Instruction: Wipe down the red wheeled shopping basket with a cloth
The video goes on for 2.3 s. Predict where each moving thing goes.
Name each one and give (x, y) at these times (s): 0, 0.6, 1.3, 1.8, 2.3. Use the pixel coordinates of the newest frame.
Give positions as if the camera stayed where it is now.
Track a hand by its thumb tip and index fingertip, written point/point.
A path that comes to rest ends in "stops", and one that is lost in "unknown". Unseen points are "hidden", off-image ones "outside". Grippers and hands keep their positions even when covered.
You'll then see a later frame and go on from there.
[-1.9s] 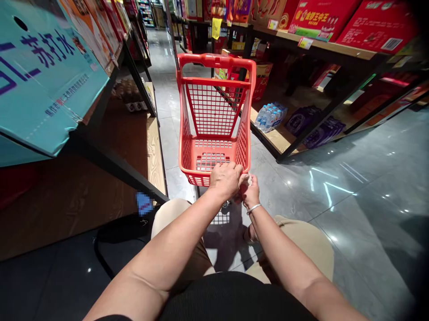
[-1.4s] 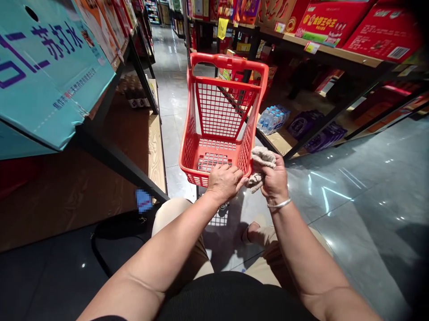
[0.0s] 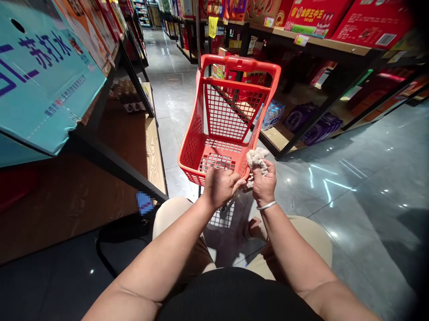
beige cloth: (257, 160) (259, 152) (259, 140) (260, 132) (250, 174)
left hand: (245, 180)/(236, 182) (243, 182)/(234, 183) (242, 184)/(231, 183) (241, 182)/(231, 183) (238, 187)/(231, 183)
right hand: (253, 165)/(258, 162) (258, 145)/(266, 144) unknown

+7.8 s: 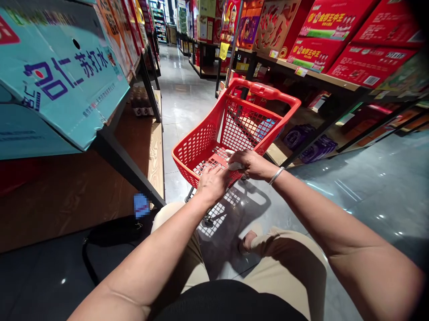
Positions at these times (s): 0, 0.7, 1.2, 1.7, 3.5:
red wheeled shopping basket: (231, 138) (235, 138) (252, 144) (254, 144) (225, 142)
beige cloth: (234, 163) (262, 141) (245, 149) (234, 162) (261, 152)
left hand: (229, 177)/(231, 171) (219, 171)/(222, 164) (226, 162)/(222, 164) (225, 163)/(219, 165) (204, 160)/(203, 163)
right hand: (237, 169)/(227, 167) (260, 149)/(256, 141) (231, 168)/(227, 157) (234, 166)/(234, 155) (243, 161)/(250, 150)

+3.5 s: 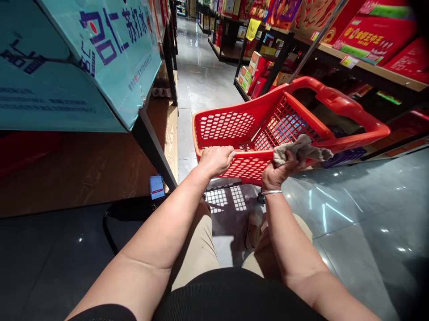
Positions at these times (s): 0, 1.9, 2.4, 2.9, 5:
red wheeled shopping basket: (261, 136) (270, 137) (270, 136) (267, 138) (258, 135)
beige cloth: (300, 152) (256, 164) (263, 177) hidden (344, 136)
left hand: (235, 152)/(231, 155) (241, 153)/(230, 157) (239, 153)/(228, 156) (236, 152)/(224, 156) (227, 148)/(225, 140)
right hand: (276, 159)/(286, 147) (245, 170)/(249, 161) (256, 185)/(252, 181) unknown

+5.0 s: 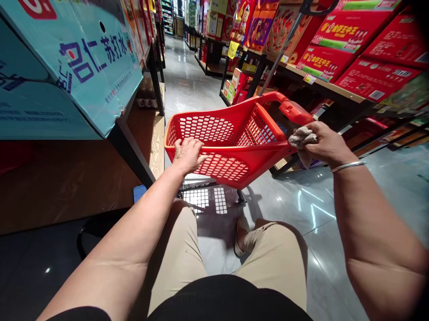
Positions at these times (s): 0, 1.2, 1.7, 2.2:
red wheeled shopping basket: (235, 141) (229, 138) (228, 138) (223, 141)
beige cloth: (302, 140) (265, 147) (231, 192) (302, 136)
left hand: (207, 154)/(205, 146) (242, 144)/(243, 139) (238, 146)/(238, 139) (234, 153)/(236, 135)
right hand: (301, 146)/(297, 133) (248, 164)/(244, 162) (232, 178)/(232, 179) (289, 146)/(297, 136)

